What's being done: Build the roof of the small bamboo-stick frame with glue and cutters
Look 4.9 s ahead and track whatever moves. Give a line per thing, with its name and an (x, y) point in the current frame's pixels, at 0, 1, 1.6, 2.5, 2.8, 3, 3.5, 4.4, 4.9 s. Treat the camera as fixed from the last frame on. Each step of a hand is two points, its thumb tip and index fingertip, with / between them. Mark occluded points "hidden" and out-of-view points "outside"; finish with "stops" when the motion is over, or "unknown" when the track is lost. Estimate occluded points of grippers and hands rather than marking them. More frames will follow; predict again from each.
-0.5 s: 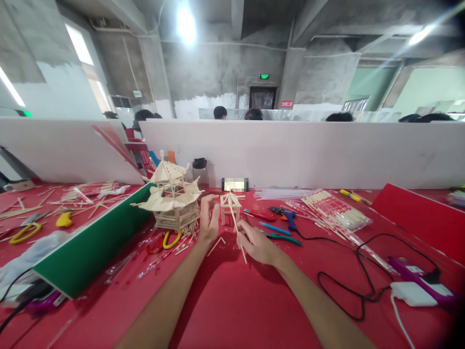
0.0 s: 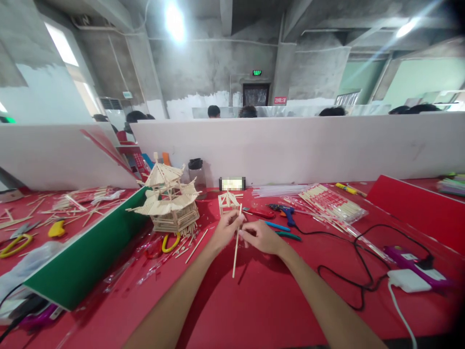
long bamboo stick: (237, 240) (249, 231) (246, 223) (246, 219) stops
blue pen: (278, 227) (278, 227) (278, 227) (278, 227) (278, 227) (278, 227) (278, 227) (278, 227) (269, 222)
left hand: (245, 216)/(243, 225) (248, 220)/(247, 221) (242, 214)/(242, 213) (247, 217)/(246, 219) stops
right hand: (240, 232)/(245, 243) (263, 216)/(262, 217) (248, 230)/(247, 232) (248, 225)/(249, 229) (249, 224)/(250, 229) (249, 224)/(251, 228) (249, 223)/(250, 227) (272, 210)/(272, 213) (266, 221)/(268, 221)

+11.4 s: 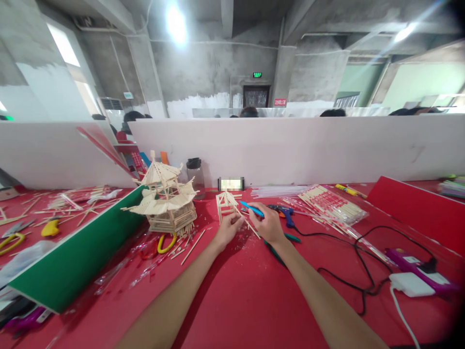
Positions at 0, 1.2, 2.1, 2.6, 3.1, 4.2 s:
long bamboo stick: (244, 218) (245, 219) (245, 222) (244, 220) (236, 211) (234, 214)
blue pen: (253, 209) (257, 218) (255, 217) (253, 220) (257, 213) (257, 217)
right hand: (251, 211)/(248, 207) (255, 225)/(260, 226) (255, 223)/(259, 225) (249, 226)/(254, 224) (251, 216)/(246, 215) (260, 221)/(254, 220)

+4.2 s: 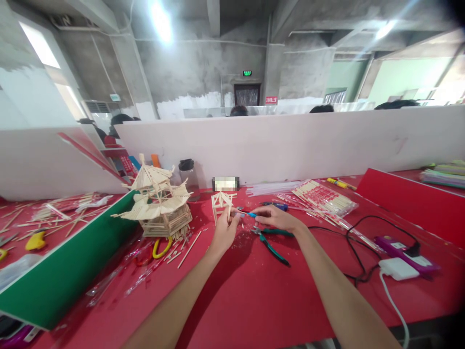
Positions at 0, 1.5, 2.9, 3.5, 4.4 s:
long bamboo stick: (229, 214) (238, 221) (238, 229) (249, 226) (258, 221)
blue pen: (251, 215) (274, 212) hidden hidden (269, 223)
left hand: (240, 213)/(240, 215) (246, 217)/(248, 219) (244, 215)/(251, 229) (248, 220)/(253, 224) (256, 239)/(248, 239)
right hand: (255, 219)/(249, 218) (277, 191)/(277, 207) (243, 217)/(243, 221) (251, 207)/(254, 211) (258, 203)/(260, 206)

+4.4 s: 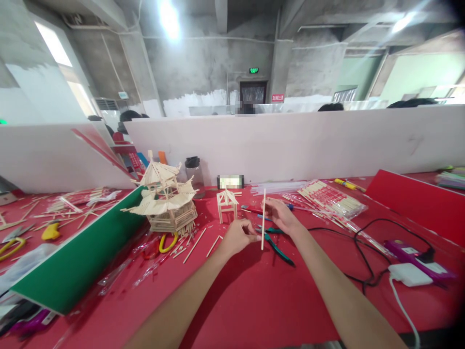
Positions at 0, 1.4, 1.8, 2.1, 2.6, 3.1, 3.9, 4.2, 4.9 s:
long bamboo stick: (264, 220) (254, 229) (254, 235) (255, 236) (254, 239) (255, 241) (249, 237) (246, 234) (242, 237)
green-handled cutters: (272, 241) (272, 241) (272, 241) (272, 241) (272, 241) (272, 241) (271, 235) (275, 224) (268, 223)
left hand: (261, 238)/(253, 237) (260, 223)/(254, 210) (258, 223)/(253, 207) (259, 225)/(256, 209) (259, 226)/(256, 210) (260, 231)/(256, 213) (253, 222)/(250, 209) stops
right hand: (264, 201)/(265, 205) (257, 211)/(254, 213) (254, 216)/(254, 218) (254, 216)/(253, 220) (277, 201)/(277, 202) (281, 211)/(283, 204) (272, 248)/(272, 234) (277, 233)/(278, 228) (271, 229)/(261, 219)

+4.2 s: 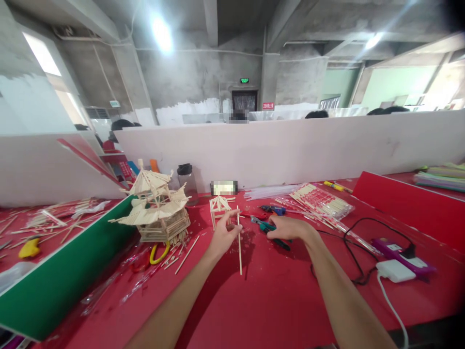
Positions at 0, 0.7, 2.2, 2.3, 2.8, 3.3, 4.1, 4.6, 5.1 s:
green-handled cutters: (267, 229) (260, 227) (259, 227) (258, 227) (257, 227) (250, 225) stops
right hand: (270, 237)/(271, 233) (264, 234)/(254, 224) (263, 234)/(252, 223) (262, 234)/(252, 223) (261, 234)/(251, 223) (253, 233)/(245, 221) (252, 232)/(243, 219) (251, 232)/(242, 218) (246, 235)/(240, 218)

